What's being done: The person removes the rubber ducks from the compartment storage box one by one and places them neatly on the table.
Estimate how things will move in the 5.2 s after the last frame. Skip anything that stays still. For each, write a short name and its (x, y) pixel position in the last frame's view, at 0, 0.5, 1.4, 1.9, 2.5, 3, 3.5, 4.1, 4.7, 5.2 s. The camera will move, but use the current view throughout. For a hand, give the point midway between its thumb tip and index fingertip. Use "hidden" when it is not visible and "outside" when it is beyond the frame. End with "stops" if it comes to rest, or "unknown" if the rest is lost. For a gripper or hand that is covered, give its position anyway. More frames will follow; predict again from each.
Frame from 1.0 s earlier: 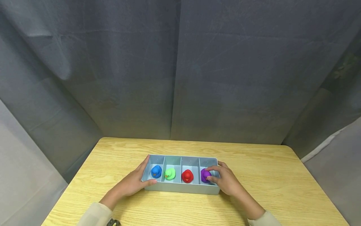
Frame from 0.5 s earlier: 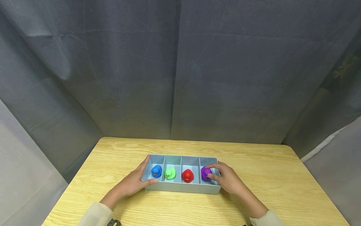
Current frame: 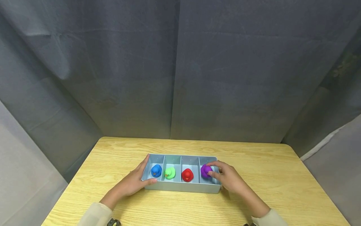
purple rubber duck: (206, 171) (208, 169) (216, 163) (221, 164) (225, 168) (226, 172) (226, 175) stops
right hand: (212, 168) (214, 165) (221, 160) (226, 160) (230, 164) (231, 170) (231, 173) (232, 173) (232, 168) (227, 164)

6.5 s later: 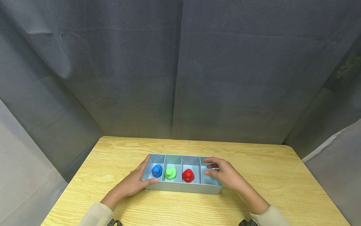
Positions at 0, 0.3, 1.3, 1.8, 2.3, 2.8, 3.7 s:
right hand: (208, 165) (204, 166) (194, 171) (193, 174) (194, 175) (194, 174) (195, 171)

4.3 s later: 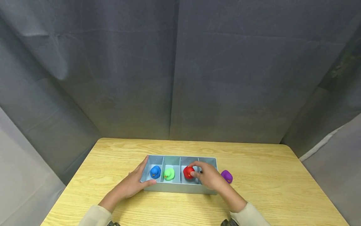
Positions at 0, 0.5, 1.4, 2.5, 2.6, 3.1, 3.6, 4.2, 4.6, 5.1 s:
red rubber duck: (189, 173) (190, 171) (196, 169) (210, 168) (211, 168) (221, 168) (229, 170) (237, 174) (239, 176) (239, 179)
right hand: (195, 170) (196, 169) (202, 166) (215, 166) (216, 165) (226, 164) (233, 166) (241, 170) (243, 172) (243, 175)

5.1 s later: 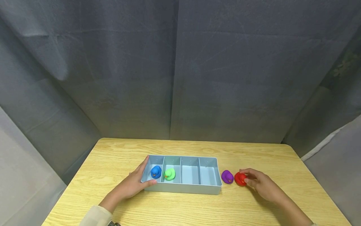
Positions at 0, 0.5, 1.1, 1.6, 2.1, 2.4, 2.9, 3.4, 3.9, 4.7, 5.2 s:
right hand: (244, 175) (244, 174) (244, 173) (242, 169) (236, 166) (229, 165) (216, 166) (204, 167) (194, 167) (179, 167) (175, 168)

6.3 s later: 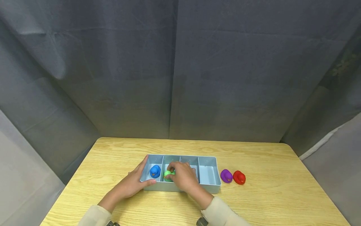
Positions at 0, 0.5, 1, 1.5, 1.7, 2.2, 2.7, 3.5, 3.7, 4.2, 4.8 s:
green rubber duck: (169, 175) (170, 175) (168, 175) (170, 171) (170, 170) (170, 169) (171, 168) (177, 163) (181, 162) (190, 162) (199, 164)
right hand: (172, 172) (173, 173) (174, 170) (175, 167) (176, 166) (177, 164) (177, 163) (183, 158) (186, 158) (194, 158) (203, 161)

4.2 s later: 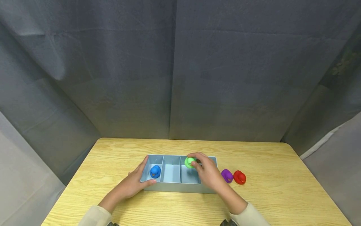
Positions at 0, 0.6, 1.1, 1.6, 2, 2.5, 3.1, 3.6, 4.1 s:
green rubber duck: (190, 163) (199, 165) (208, 164) (217, 164) (226, 165) (237, 167) (248, 170) (253, 173) (252, 177)
right hand: (194, 158) (203, 161) (212, 161) (222, 160) (231, 160) (242, 162) (252, 165) (257, 168) (256, 172)

